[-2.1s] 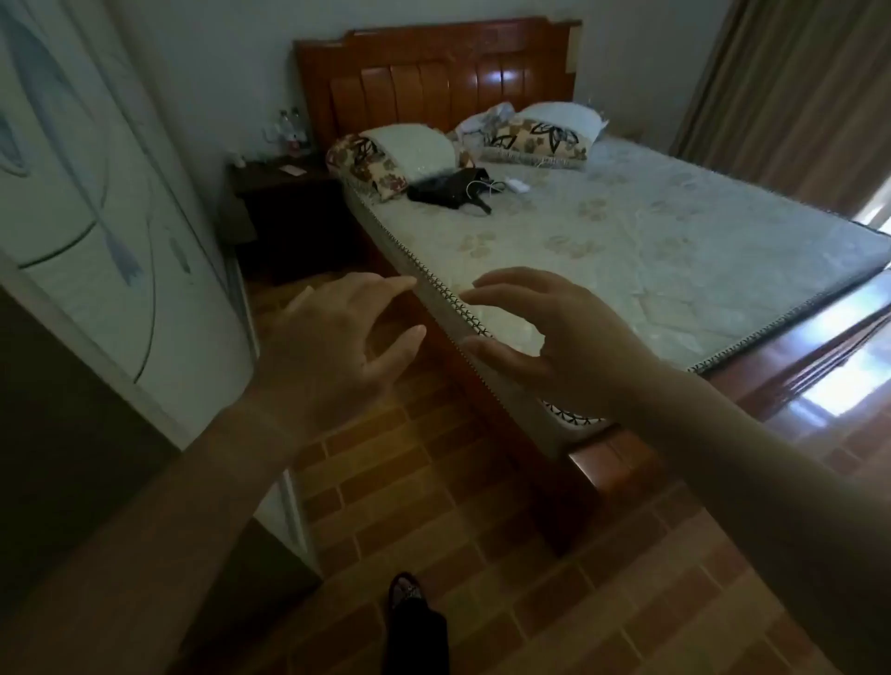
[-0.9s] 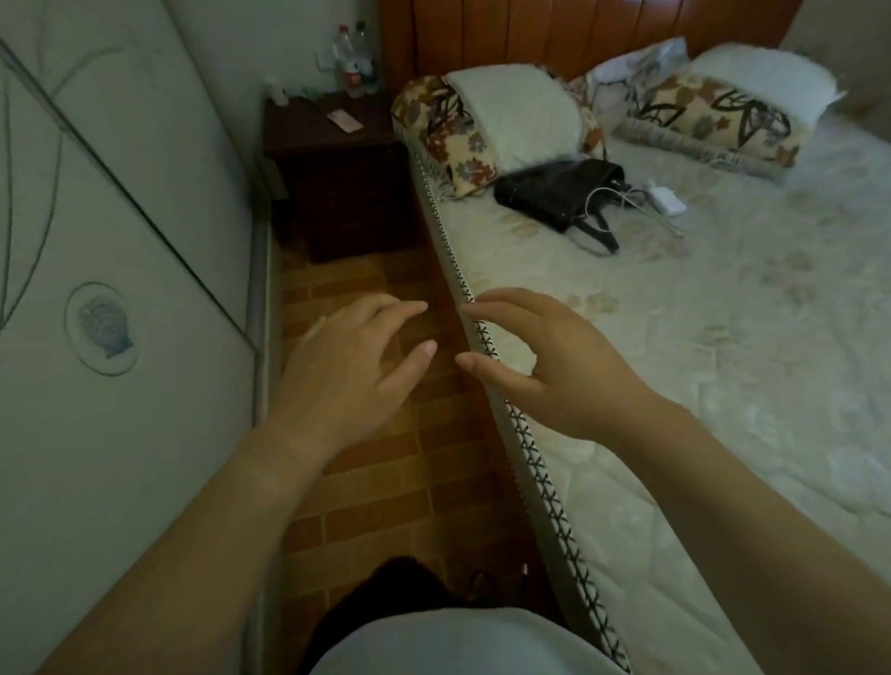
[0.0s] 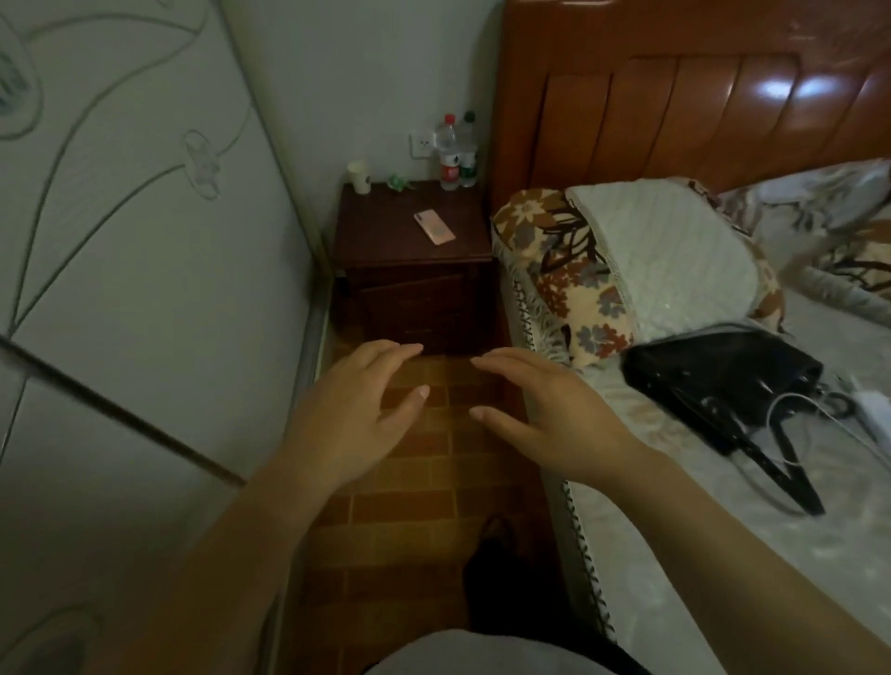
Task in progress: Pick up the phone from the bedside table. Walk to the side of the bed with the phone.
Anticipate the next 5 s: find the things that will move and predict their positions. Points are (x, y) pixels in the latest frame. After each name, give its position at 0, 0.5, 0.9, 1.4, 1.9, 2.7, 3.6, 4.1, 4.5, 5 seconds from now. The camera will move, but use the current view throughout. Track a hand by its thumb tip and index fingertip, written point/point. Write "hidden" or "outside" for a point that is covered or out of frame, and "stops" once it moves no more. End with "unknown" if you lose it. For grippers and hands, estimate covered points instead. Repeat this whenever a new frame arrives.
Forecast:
pink smartphone: (434, 227) (434, 227) (434, 227) (434, 227) (434, 227) (436, 227) (367, 147) (328, 278) (306, 515) outside
left hand: (426, 386)/(423, 340) (416, 188)/(410, 172) (394, 139)/(391, 129) (387, 160)/(384, 152) (393, 220)/(389, 211) (395, 204)/(390, 194) (326, 150)/(301, 147) (302, 322)/(265, 345) (314, 658)/outside unknown
right hand: (471, 410)/(467, 357) (447, 190)/(446, 170) (420, 148)/(423, 132) (404, 169)/(409, 158) (414, 223)/(420, 209) (418, 217)/(419, 205) (344, 147)/(324, 129) (304, 294)/(250, 289) (291, 582)/(201, 640) unknown

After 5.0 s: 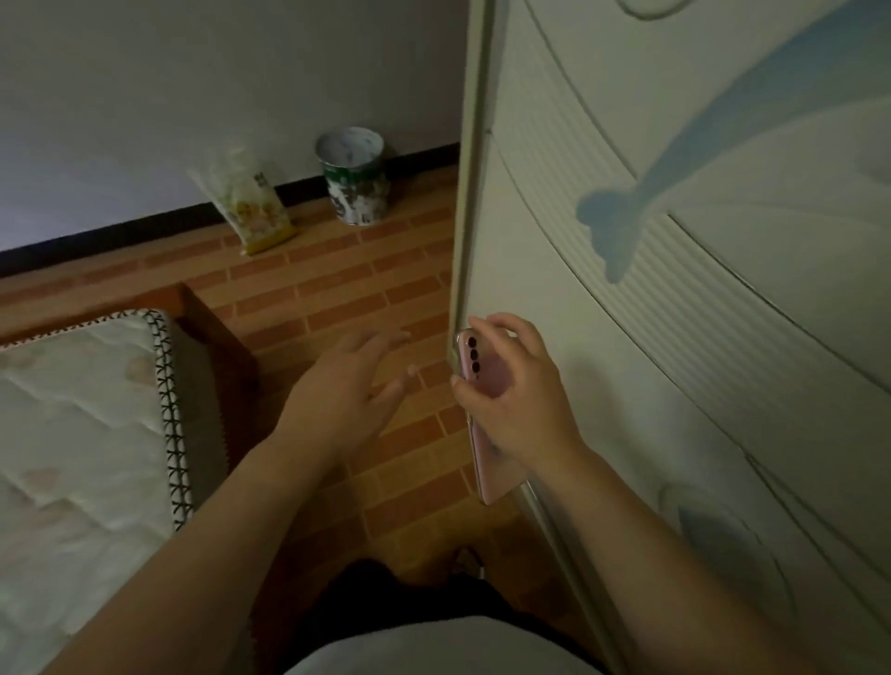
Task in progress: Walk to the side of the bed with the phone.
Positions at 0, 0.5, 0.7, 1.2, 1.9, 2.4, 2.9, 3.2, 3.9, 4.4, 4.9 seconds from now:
pink smartphone: (494, 415) (341, 193) (286, 124) (181, 47) outside outside outside outside outside outside hidden
left hand: (417, 368)/(413, 329) (261, 178)/(257, 167) (217, 110)/(214, 100) (122, 38)/(116, 33) outside outside outside outside outside outside unknown
right hand: (451, 372)/(466, 312) (305, 177)/(304, 136) (251, 110)/(250, 71) (150, 40)/(138, 7) outside outside outside outside outside unknown

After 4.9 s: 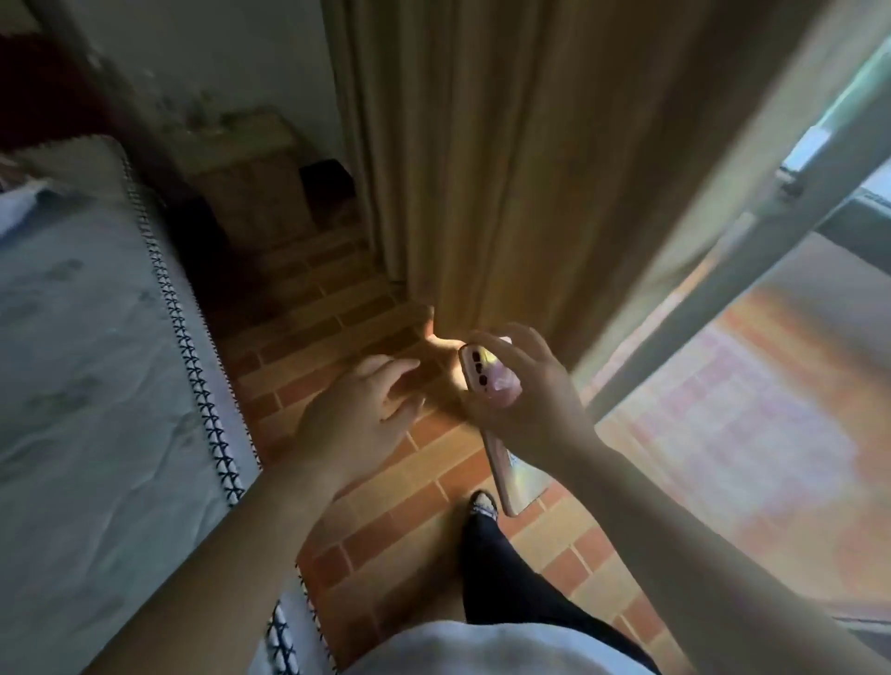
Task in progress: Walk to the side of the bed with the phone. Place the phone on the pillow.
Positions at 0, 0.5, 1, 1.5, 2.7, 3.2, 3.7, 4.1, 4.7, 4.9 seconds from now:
pink smartphone: (505, 427) (327, 185) (186, 92) (107, 66) outside outside stops
white charging cable: hidden hidden (130, 221) (130, 221) (130, 221) (130, 221) (130, 221) (130, 221) (166, 268) (152, 241)
left hand: (423, 394)/(422, 355) (250, 161)/(241, 144) (112, 65)/(100, 54) (30, 44)/(14, 40) outside outside outside (40, 128)/(35, 128) (61, 149)/(55, 148) (31, 107)/(22, 104)
right hand: (463, 395)/(466, 335) (280, 147)/(271, 111) (128, 52)/(115, 21) (50, 32)/(33, 13) outside outside outside (75, 139)/(75, 139) (91, 158)/(96, 160) (61, 114)/(62, 115)

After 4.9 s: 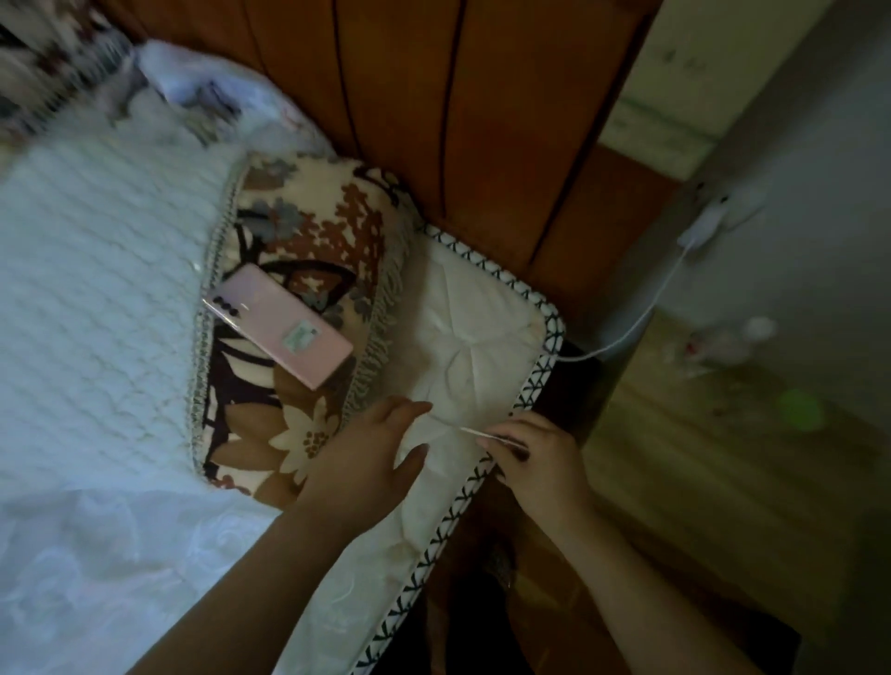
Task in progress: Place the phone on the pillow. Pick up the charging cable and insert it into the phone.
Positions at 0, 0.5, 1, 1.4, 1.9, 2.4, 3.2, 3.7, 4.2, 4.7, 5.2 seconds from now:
pink smartphone: (278, 326) (278, 326) (278, 326) (278, 326) (278, 326) (278, 326) (278, 326) (278, 326) (282, 324) (275, 326) (255, 261)
white charging cable: (459, 429) (487, 362) (431, 330) (447, 303) (428, 294) (454, 256) (452, 293) (484, 372) (475, 419) (475, 426) (483, 385)
left hand: (430, 444)/(434, 400) (507, 367)/(509, 362) (296, 345)/(321, 328) (357, 247)/(373, 232) (319, 208)/(337, 193) (469, 119)/(479, 108) (447, 212)/(458, 196) (305, 311)/(304, 273) (288, 374)/(325, 305) (302, 361)/(315, 286) (311, 299)/(269, 190)
right hand: (481, 441)/(483, 436) (576, 387)/(571, 382) (466, 307)/(456, 303) (395, 228)/(387, 226) (495, 224)/(480, 214) (493, 103)/(479, 98) (480, 92)/(476, 83) (420, 221)/(405, 201) (379, 273)/(362, 248) (371, 275)/(359, 259) (365, 212)/(343, 190)

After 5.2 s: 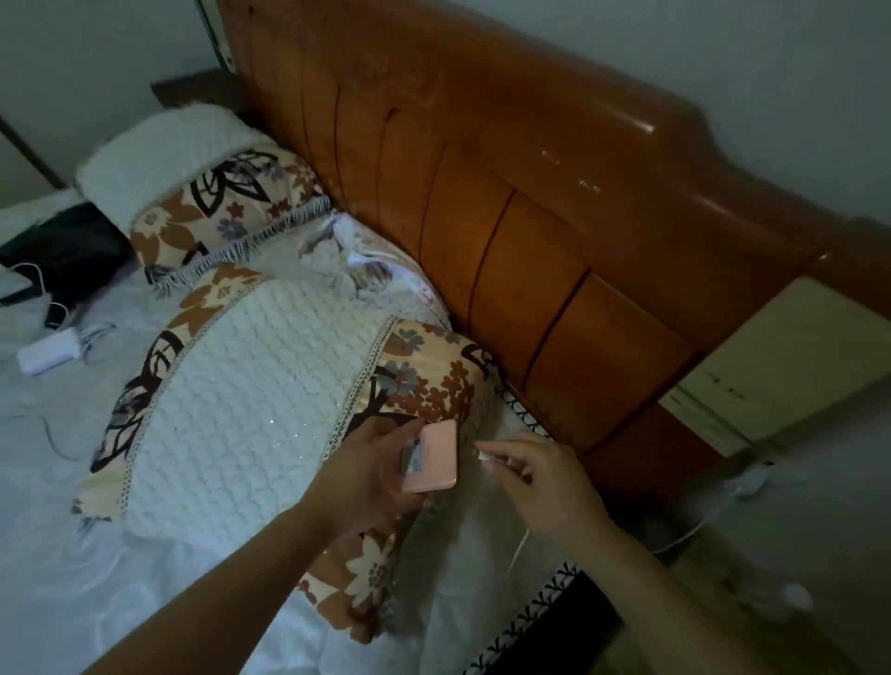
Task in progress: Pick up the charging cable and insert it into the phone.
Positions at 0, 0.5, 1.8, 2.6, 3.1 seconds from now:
pink smartphone: (401, 458) (446, 465) (384, 498) (342, 483) (305, 441)
white charging cable: (519, 548) (570, 552) (530, 553) (486, 530) (421, 497)
left hand: (429, 497)/(423, 413) (476, 512)/(469, 410) (425, 536)/(406, 434) (378, 520)/(366, 426) (333, 473)/(332, 405)
right hand: (483, 460)/(473, 439) (525, 468)/(520, 452) (466, 481)/(466, 474) (429, 462)/(422, 447) (377, 431)/(374, 423)

